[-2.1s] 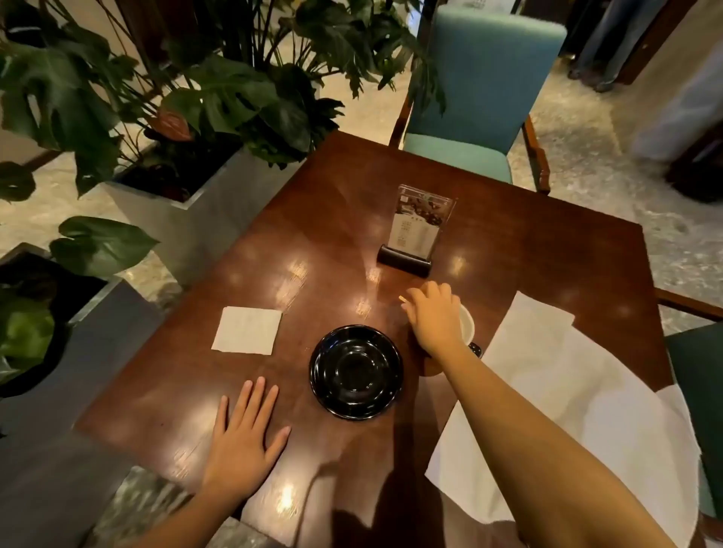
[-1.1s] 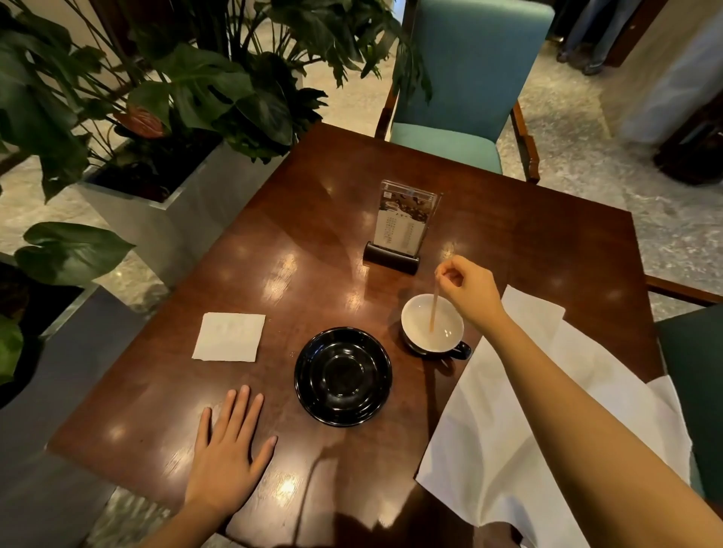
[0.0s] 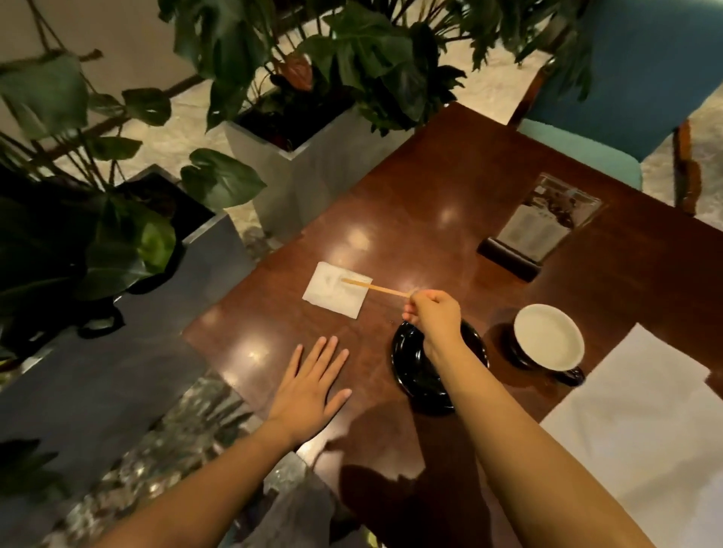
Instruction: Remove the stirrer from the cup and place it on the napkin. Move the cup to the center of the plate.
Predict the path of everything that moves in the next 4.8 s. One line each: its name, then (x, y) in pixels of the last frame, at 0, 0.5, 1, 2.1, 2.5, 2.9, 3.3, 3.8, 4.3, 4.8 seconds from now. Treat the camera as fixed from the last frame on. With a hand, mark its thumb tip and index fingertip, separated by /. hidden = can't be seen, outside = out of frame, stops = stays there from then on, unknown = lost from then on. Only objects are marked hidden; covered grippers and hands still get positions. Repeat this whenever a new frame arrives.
wooden stirrer: (376, 288) (360, 299) (341, 300) (326, 303) stops
black cup with white interior: (546, 340) (546, 340) (546, 340) (546, 340) (546, 340) (546, 340) (546, 340) (548, 341) (525, 333) (453, 349)
left hand: (347, 386)/(339, 351) (303, 386)/(293, 353) (303, 386)/(293, 352) (321, 392)/(319, 356) (374, 405)/(357, 371) stops
right hand: (415, 301)/(408, 301) (357, 328)/(360, 325) (339, 325)/(335, 328) (335, 344)/(355, 322) (412, 398)/(438, 348) (508, 430)/(527, 412) (561, 378)/(577, 369) (571, 371)/(563, 367) (552, 367)/(544, 361) (486, 379)/(479, 378)

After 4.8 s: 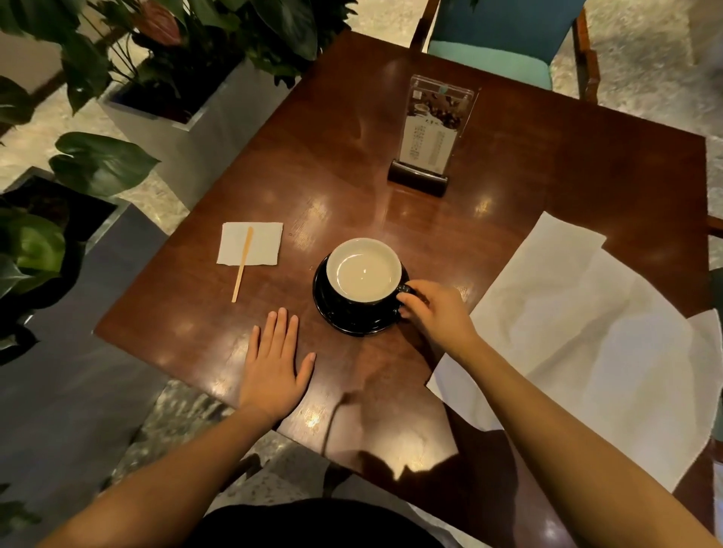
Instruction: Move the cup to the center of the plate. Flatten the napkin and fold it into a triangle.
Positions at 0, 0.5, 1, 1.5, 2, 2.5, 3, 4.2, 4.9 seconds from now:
large white cloth napkin: (582, 345) (582, 345) (582, 345) (582, 345) (582, 345) (582, 345) (541, 344) (505, 349) (519, 342)
left hand: (311, 351)/(290, 316) (311, 351)/(291, 316) (311, 352)/(291, 316) (311, 351)/(290, 316) (313, 352)/(292, 315) (407, 394)/(388, 375) (483, 412)/(492, 367) (524, 332)/(517, 296) (532, 217)/(550, 194)
right hand: (402, 293)/(398, 295) (396, 294)/(392, 293) (399, 294)/(395, 284) (397, 295)/(396, 291) (394, 298)/(397, 284) (501, 347)/(514, 332) (587, 462)/(581, 423) (630, 303)/(648, 285) (681, 281)/(698, 260)

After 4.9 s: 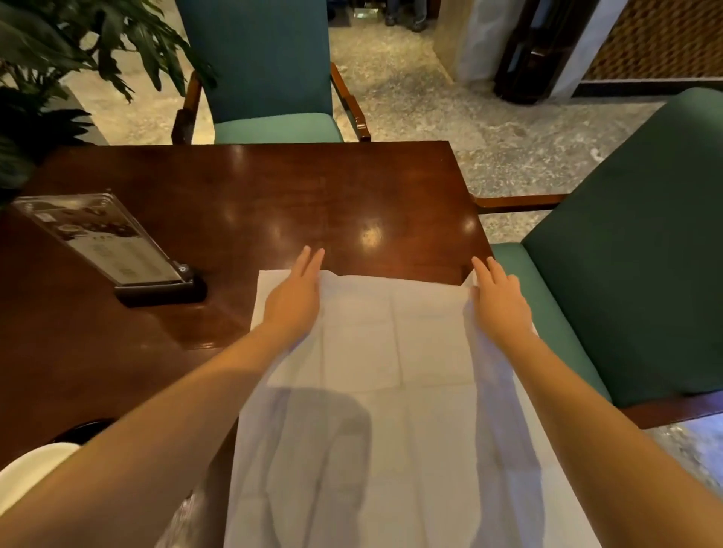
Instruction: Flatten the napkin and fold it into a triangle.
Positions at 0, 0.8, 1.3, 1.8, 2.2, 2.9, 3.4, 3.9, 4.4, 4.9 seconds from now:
large white cloth napkin: (401, 390) (385, 370) (387, 367) (381, 379) (386, 381) (373, 374) (344, 362) (338, 350) (337, 339) (332, 347)
left hand: (310, 281)/(317, 250) (323, 278)/(317, 250) (326, 286)/(310, 257) (345, 353)/(335, 320) (321, 383)/(305, 345) (335, 387)/(310, 342) (324, 355)/(331, 354) (268, 305)/(271, 300) (246, 262)/(250, 264) (247, 263)/(238, 259)
right hand: (475, 285)/(479, 258) (377, 276)/(379, 250) (450, 279)/(458, 252) (351, 347)/(355, 317) (451, 482)/(448, 419) (511, 491)/(512, 483) (368, 334)/(358, 316) (300, 265)/(299, 271) (283, 250)/(283, 256) (274, 256)/(268, 253)

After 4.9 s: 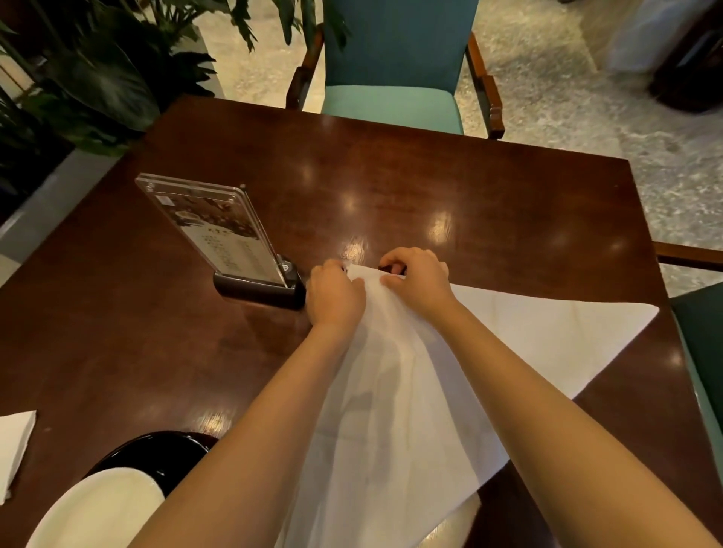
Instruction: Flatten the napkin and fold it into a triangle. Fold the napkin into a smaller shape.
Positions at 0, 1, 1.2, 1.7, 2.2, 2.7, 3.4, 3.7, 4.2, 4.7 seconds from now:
large white cloth napkin: (418, 384) (440, 388) (437, 385) (436, 383) (446, 383) (443, 378) (423, 392) (425, 394) (425, 402) (453, 430)
left hand: (352, 274)/(342, 264) (393, 263)/(393, 256) (381, 261)/(379, 245) (373, 252)/(372, 242) (406, 379)/(391, 340) (410, 385)/(395, 340) (410, 500)/(394, 438) outside/(321, 506) outside outside
right hand: (385, 272)/(379, 266) (454, 292)/(455, 298) (465, 284)/(467, 293) (464, 290)/(477, 301) (416, 391)/(411, 347) (563, 351)/(569, 311) (439, 452)/(429, 397) (438, 458)/(429, 397) outside/(379, 481) (443, 544)/(427, 504)

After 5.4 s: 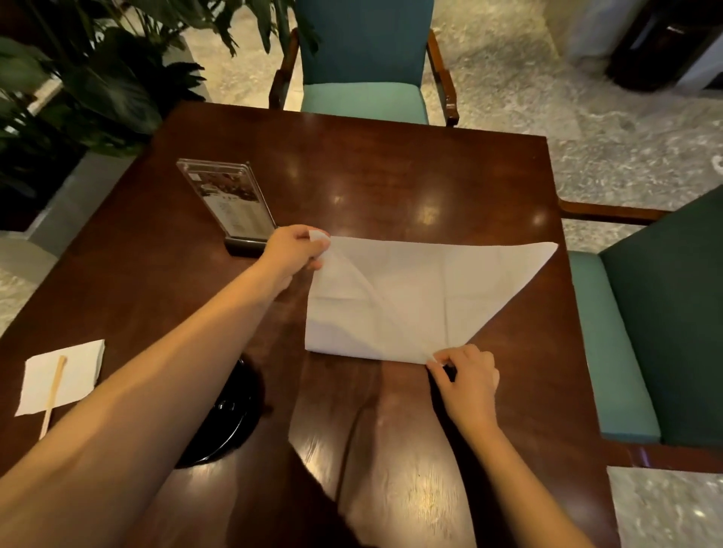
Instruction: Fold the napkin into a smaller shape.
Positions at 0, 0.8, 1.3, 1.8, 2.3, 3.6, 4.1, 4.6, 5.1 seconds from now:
large white cloth napkin: (407, 296) (411, 292) (413, 300) (423, 308) (423, 312) (422, 305) (418, 308) (416, 313) (416, 317)
left hand: (325, 239)/(328, 237) (340, 243)/(333, 231) (319, 283)/(319, 279) (334, 344)/(333, 335) (334, 345)/(331, 338) (443, 417)/(419, 354) (380, 374)/(373, 337) (404, 380)/(407, 347) (406, 378)/(405, 348)
right hand: (431, 358)/(434, 361) (444, 349)/(441, 358) (484, 340)/(480, 338) (355, 366)/(360, 339) (429, 359)/(449, 327) (437, 346)/(448, 317) (426, 354)/(442, 317) (416, 368)/(423, 339) (470, 302)/(478, 283)

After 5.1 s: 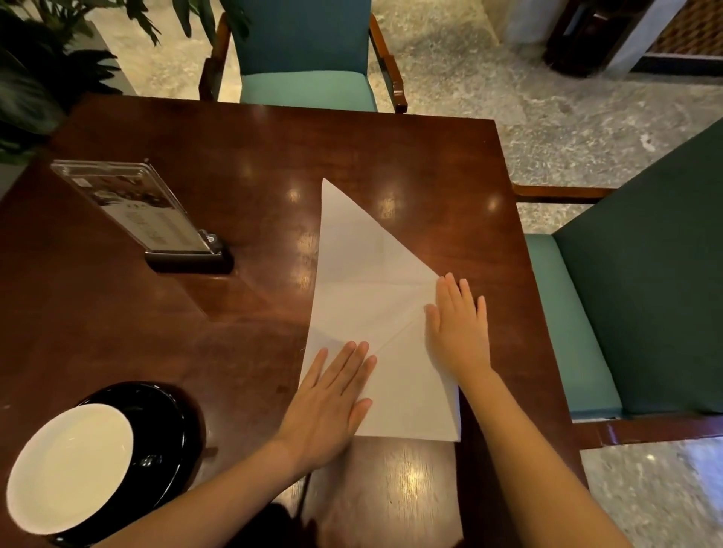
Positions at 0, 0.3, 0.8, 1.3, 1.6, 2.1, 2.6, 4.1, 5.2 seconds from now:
large white cloth napkin: (375, 322) (382, 332) (378, 334) (379, 340) (385, 359) (387, 362) (383, 359) stops
left hand: (369, 394)/(366, 358) (396, 300)/(409, 277) (429, 264)/(423, 268) (379, 248)/(383, 241) (345, 310)/(364, 301) (368, 345)/(365, 313) (324, 288)/(324, 278) (353, 383)/(326, 347) (358, 405)/(341, 362)
right hand: (431, 300)/(438, 278) (461, 283)/(454, 279) (452, 282)/(449, 285) (455, 284)/(447, 288) (456, 286)/(449, 287) (455, 285)/(448, 286) (451, 284)/(447, 284) (372, 340)/(369, 311) (348, 338)/(335, 308)

